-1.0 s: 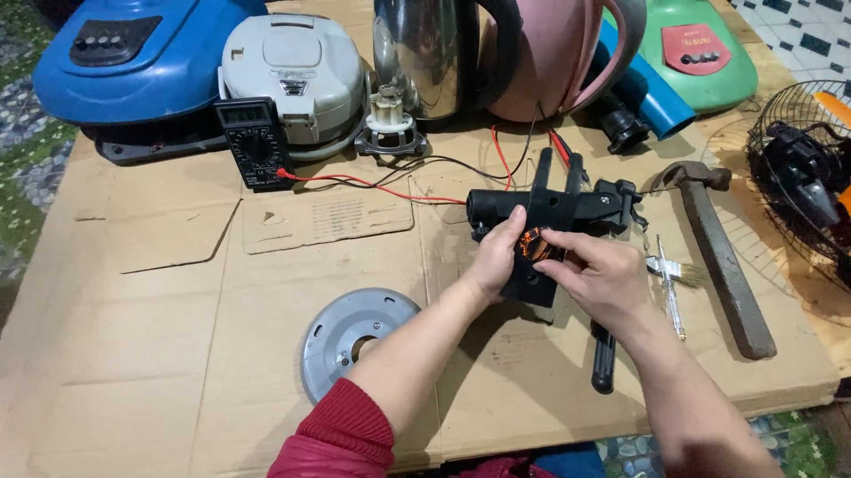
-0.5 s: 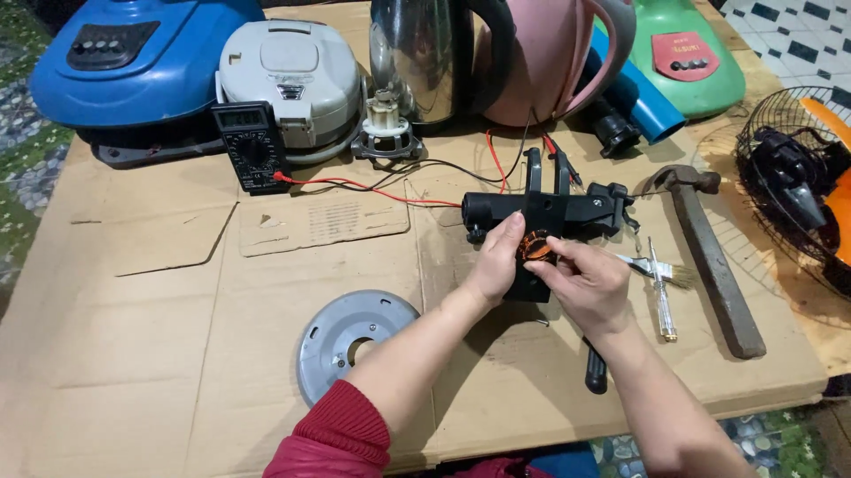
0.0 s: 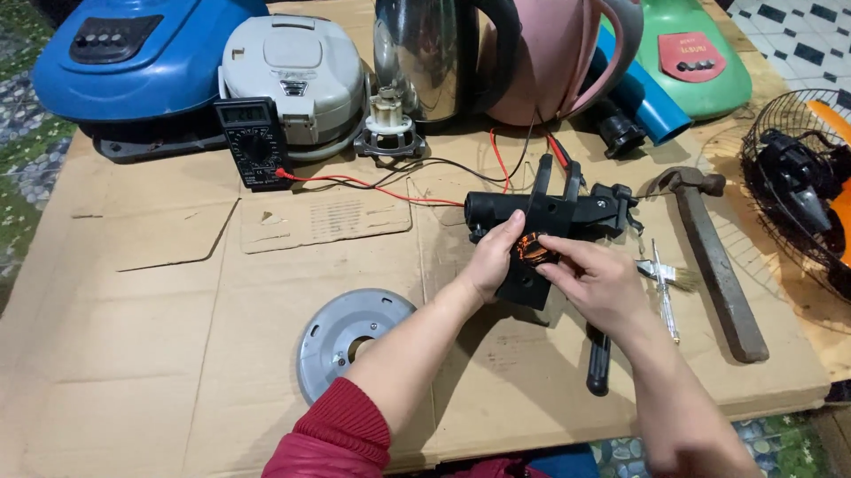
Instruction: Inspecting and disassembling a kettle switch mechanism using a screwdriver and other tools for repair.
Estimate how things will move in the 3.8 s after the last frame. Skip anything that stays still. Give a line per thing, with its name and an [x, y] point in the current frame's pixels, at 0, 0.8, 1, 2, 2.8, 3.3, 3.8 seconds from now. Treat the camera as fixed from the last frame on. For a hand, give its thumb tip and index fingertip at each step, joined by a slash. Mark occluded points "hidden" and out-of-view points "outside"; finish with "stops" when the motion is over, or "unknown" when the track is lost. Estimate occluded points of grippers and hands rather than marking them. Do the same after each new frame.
left hand: [520, 218]/[544, 225] [517, 209]/[539, 223] [519, 210]/[539, 222] [510, 208]/[535, 202] [551, 250]/[519, 179] [540, 234]/[527, 186] [544, 232]/[536, 185]
right hand: [547, 262]/[543, 236] [523, 255]/[533, 246] [524, 254]/[536, 248] [518, 238]/[529, 240] [554, 218]/[560, 214] [547, 223]/[556, 218] [551, 221]/[574, 240]

